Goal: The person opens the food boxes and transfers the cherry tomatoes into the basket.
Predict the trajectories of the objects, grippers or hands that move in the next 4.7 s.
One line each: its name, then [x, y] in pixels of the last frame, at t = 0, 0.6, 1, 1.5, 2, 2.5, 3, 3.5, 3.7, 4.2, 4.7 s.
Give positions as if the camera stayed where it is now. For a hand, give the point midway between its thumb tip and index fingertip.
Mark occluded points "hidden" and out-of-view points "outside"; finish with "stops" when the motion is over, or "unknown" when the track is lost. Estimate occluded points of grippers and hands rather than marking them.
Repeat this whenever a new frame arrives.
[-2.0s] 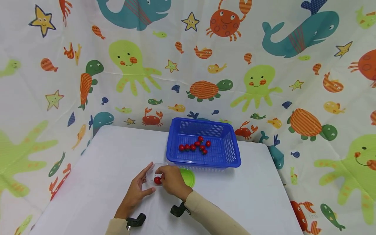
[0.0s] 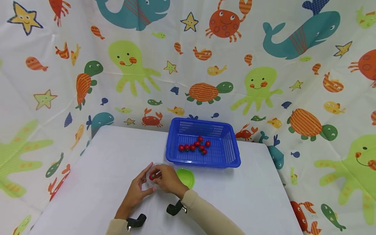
red cherry tomato: [153, 176] [155, 173] [158, 165] [169, 153] [180, 145] [189, 142] [197, 140] [203, 141] [206, 140] [209, 140] [210, 140]
right hand: [148, 179] [150, 175] [153, 167] [165, 154] [176, 147] [186, 143] [193, 141] [200, 141] [202, 140] [206, 141] [207, 142]

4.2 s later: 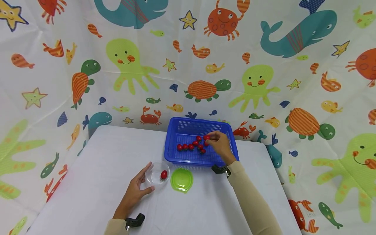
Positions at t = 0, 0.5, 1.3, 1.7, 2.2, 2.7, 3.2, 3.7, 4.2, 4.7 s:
right hand: [204, 139] [205, 139] [202, 142] [202, 144] [201, 144] [205, 137] [196, 136] [178, 153] [166, 172] [159, 176]

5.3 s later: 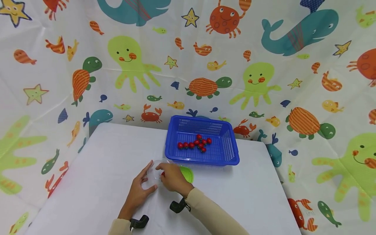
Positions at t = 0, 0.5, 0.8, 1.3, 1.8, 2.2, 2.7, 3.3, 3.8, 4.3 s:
red cherry tomato: [163, 174] [154, 175] [153, 175] [155, 174] [157, 170] [160, 165] [169, 155] [178, 144] [182, 139] [183, 136]
right hand: [155, 174] [150, 177] [148, 177] [149, 177] [153, 172] [156, 167] [165, 156] [174, 146] [179, 140] [180, 136]

